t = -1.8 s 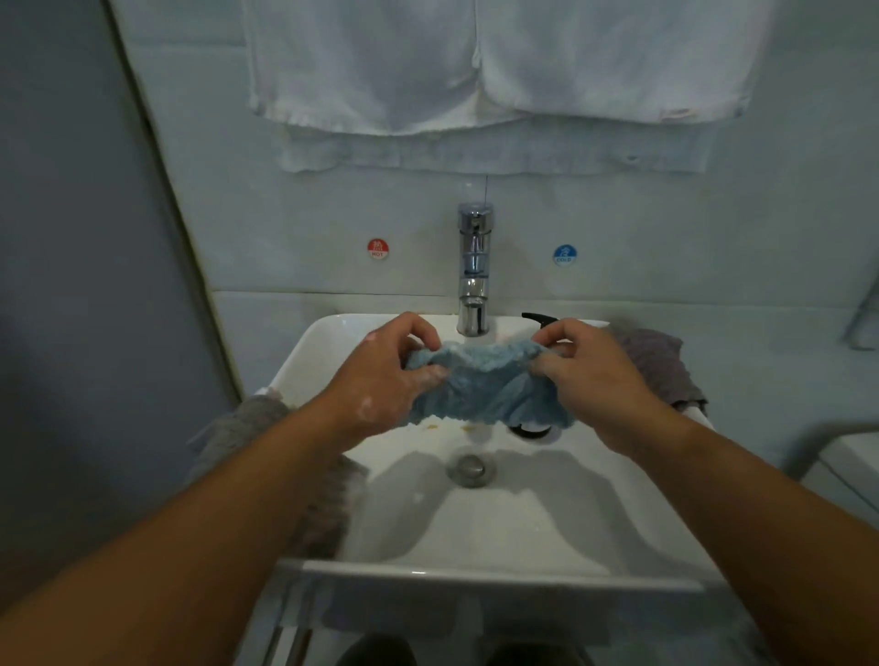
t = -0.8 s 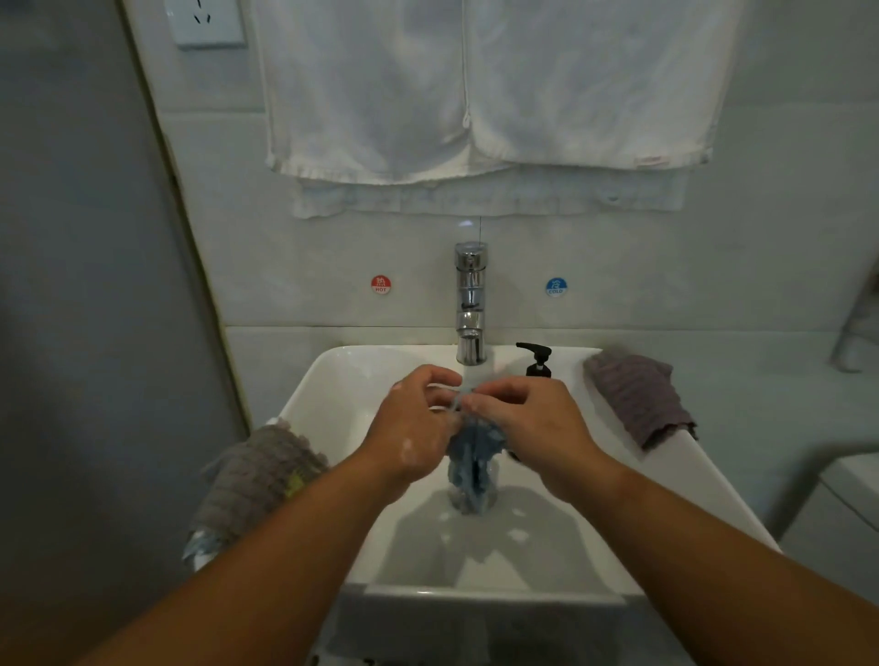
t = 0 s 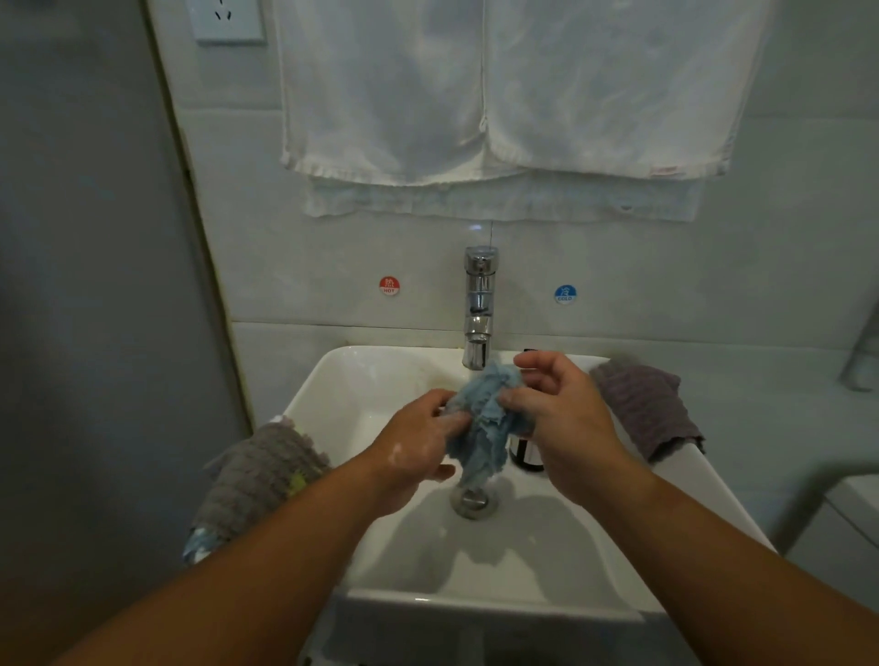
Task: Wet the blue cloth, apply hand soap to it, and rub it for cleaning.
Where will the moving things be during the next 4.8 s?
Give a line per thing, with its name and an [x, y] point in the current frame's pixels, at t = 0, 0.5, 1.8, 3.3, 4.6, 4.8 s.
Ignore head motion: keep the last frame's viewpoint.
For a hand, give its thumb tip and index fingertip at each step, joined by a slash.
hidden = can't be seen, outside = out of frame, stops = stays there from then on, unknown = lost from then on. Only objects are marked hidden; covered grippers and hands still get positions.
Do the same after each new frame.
blue cloth: [485, 419] [492, 418] [467, 423] [478, 433] [474, 448] [484, 452]
left hand: [469, 401]/[474, 400] [461, 367]/[467, 373] [449, 407]/[457, 388] [469, 431]/[469, 402] [457, 430]/[467, 420] [470, 435]/[477, 429]
right hand: [504, 393]/[509, 367] [510, 357]/[503, 361] [474, 421]/[469, 413] [494, 423]/[487, 411] [478, 427]/[480, 422] [497, 438]/[488, 430]

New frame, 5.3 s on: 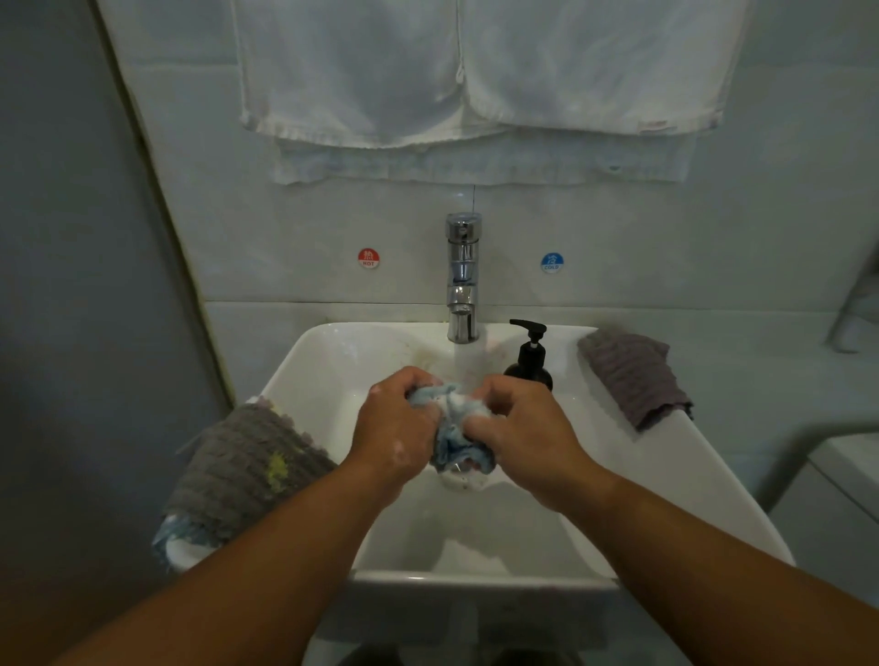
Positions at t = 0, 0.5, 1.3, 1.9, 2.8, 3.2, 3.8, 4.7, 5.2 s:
blue cloth: [455, 427] [466, 430] [471, 418] [451, 419] [473, 417] [477, 418] [480, 414] [467, 403] [457, 398]
left hand: [433, 399]/[439, 393] [459, 412]/[459, 408] [454, 405]/[459, 395] [428, 392]/[436, 380] [449, 409]/[459, 401] [461, 407]/[461, 404] [468, 407]/[460, 399] [439, 383]/[459, 372] [434, 380]/[437, 366]
right hand: [464, 418]/[466, 414] [481, 406]/[478, 405] [481, 390]/[473, 390] [461, 404]/[460, 403] [477, 385]/[470, 388] [470, 376]/[469, 381] [487, 382]/[474, 377] [476, 396]/[468, 361] [473, 388]/[468, 370]

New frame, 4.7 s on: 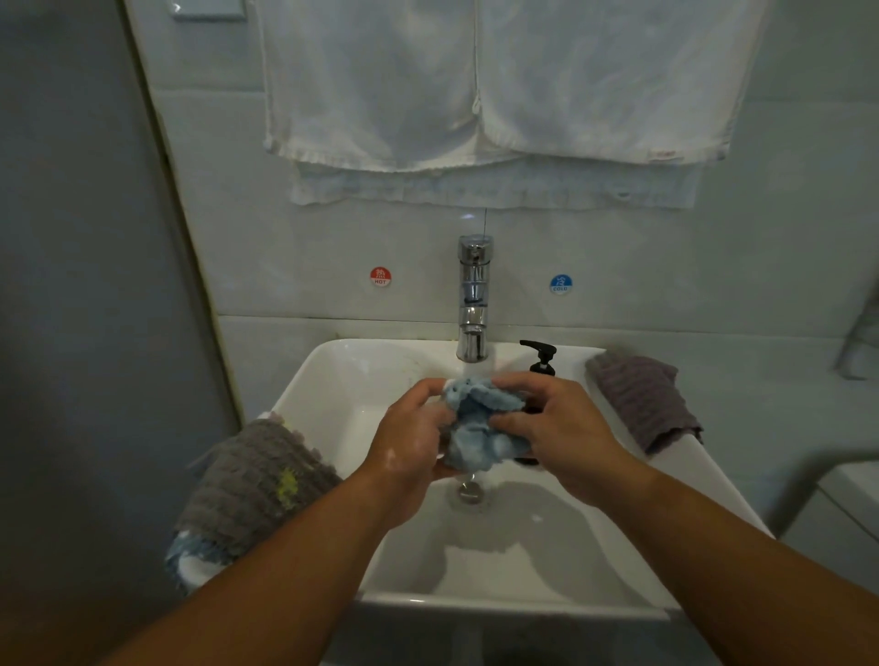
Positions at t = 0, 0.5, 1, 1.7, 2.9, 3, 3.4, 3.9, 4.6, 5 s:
blue cloth: [478, 423] [468, 418] [467, 431] [477, 432] [473, 434] [457, 435] [459, 432] [470, 414] [479, 425] [475, 430]
left hand: [451, 402]/[470, 392] [446, 399]/[448, 386] [451, 411]/[459, 394] [469, 423]/[477, 411] [463, 406]/[467, 403] [442, 400]/[450, 392] [443, 398]/[451, 391] [445, 389]/[454, 389] [457, 411]/[459, 394] [472, 422]/[474, 406]
right hand: [486, 416]/[480, 381] [485, 409]/[480, 390] [478, 428]/[470, 420] [492, 415]/[480, 405] [488, 434]/[475, 423] [468, 434]/[457, 423] [469, 436]/[458, 425] [493, 415]/[488, 406] [488, 414]/[482, 400] [492, 418]/[480, 411]

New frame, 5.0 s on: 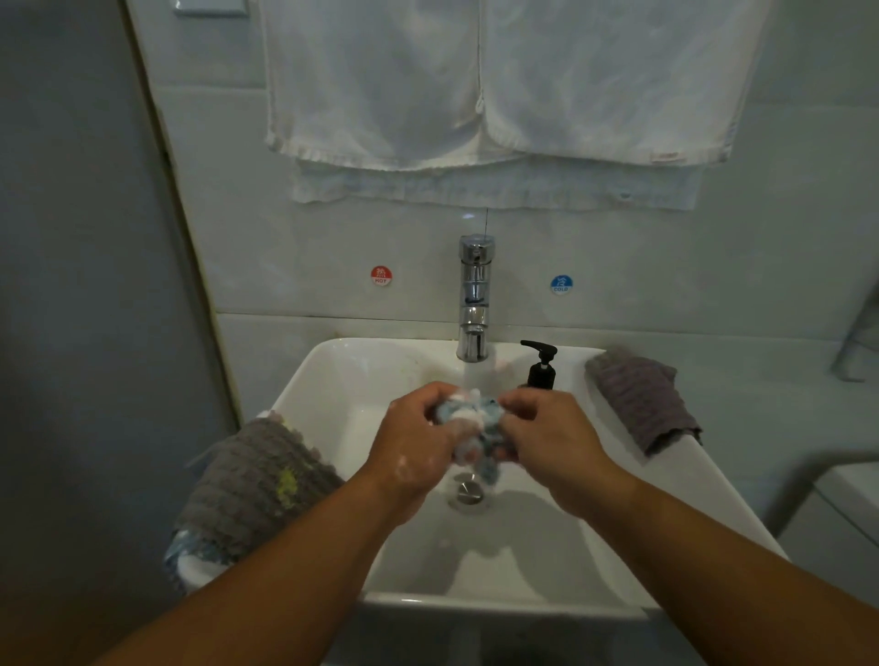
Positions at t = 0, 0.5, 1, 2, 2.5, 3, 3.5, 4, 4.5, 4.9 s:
blue cloth: [477, 430] [463, 436] [480, 433] [481, 424] [469, 433] [482, 407] [481, 414] [481, 419] [484, 412] [473, 428]
left hand: [473, 422]/[476, 406] [450, 412]/[463, 394] [467, 419]/[478, 416] [472, 421]/[479, 399] [456, 405]/[465, 386] [501, 460]/[472, 368] [476, 403]/[475, 381] [466, 406]/[474, 375] [466, 409]/[474, 395] [455, 412]/[465, 396]
right hand: [493, 418]/[481, 411] [474, 438]/[475, 430] [489, 408]/[488, 409] [500, 429]/[488, 422] [489, 442]/[486, 430] [506, 430]/[492, 400] [494, 430]/[482, 386] [484, 426]/[483, 401] [505, 412]/[490, 395] [485, 425]/[475, 419]

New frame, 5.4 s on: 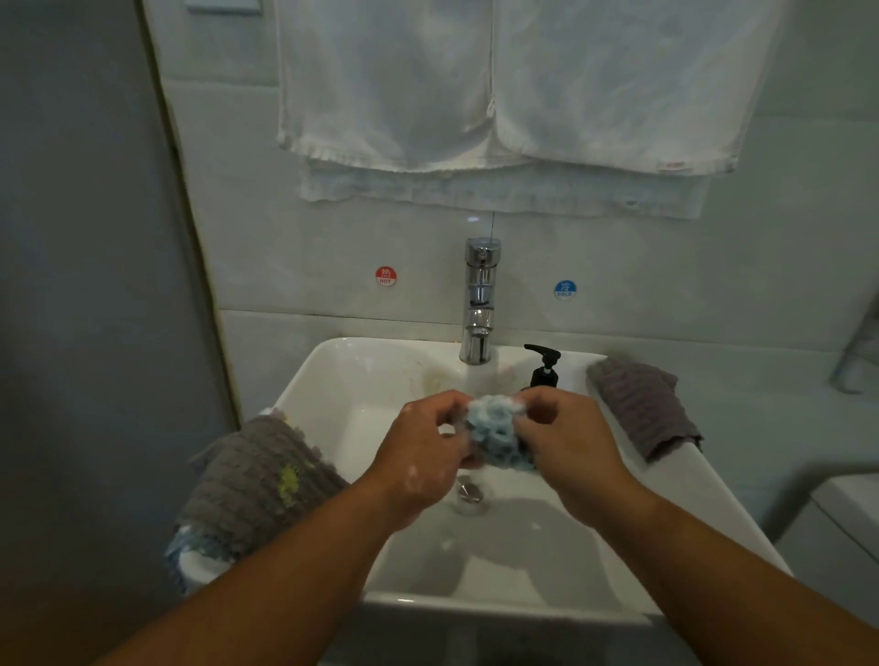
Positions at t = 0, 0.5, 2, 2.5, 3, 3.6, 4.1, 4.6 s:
blue cloth: [496, 430] [470, 430] [470, 421] [477, 434] [476, 431] [481, 419] stops
left hand: [482, 429]/[488, 418] [467, 411]/[471, 402] [467, 392]/[473, 394] [464, 399]/[481, 411] [459, 384]/[476, 402] [473, 410]/[475, 389] [477, 419]/[488, 406] [468, 398]/[478, 383]
right hand: [503, 419]/[499, 409] [477, 434]/[475, 418] [483, 412]/[472, 429] [471, 430]/[473, 403] [484, 425]/[483, 411] [482, 424]/[476, 387] [496, 417]/[489, 397] [490, 416]/[483, 399]

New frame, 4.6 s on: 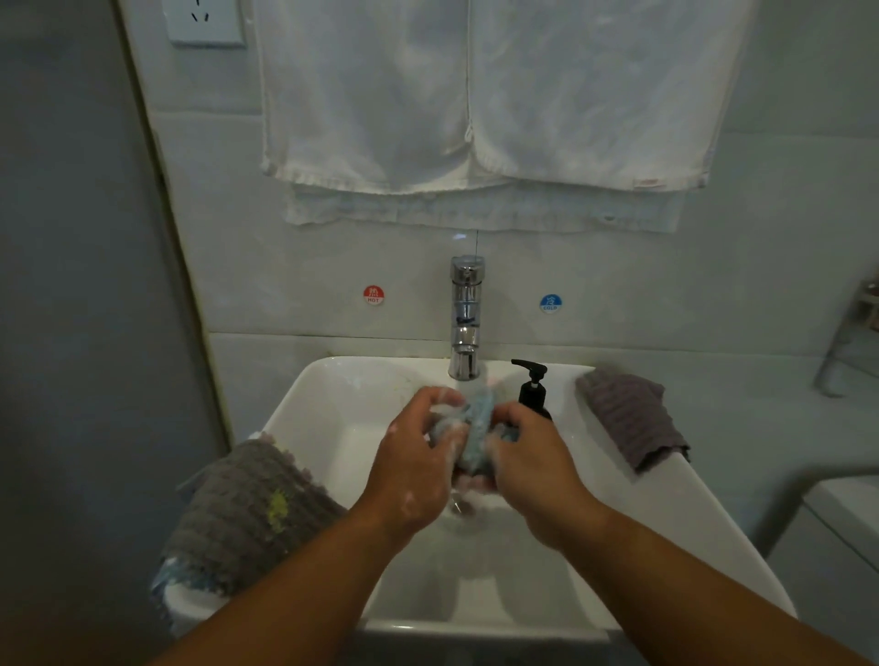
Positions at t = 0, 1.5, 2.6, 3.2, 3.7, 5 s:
blue cloth: [472, 434] [474, 400] [491, 438] [492, 436] [490, 435] [460, 429]
left hand: [455, 416]/[465, 401] [462, 376]/[472, 377] [485, 411]/[482, 401] [485, 408]/[485, 399] [483, 405]/[483, 399] [453, 391]/[441, 396]
right hand: [479, 432]/[471, 416] [480, 398]/[480, 379] [461, 260]/[461, 249] [459, 248]/[459, 239] [458, 250]/[460, 237] [463, 374]/[471, 384]

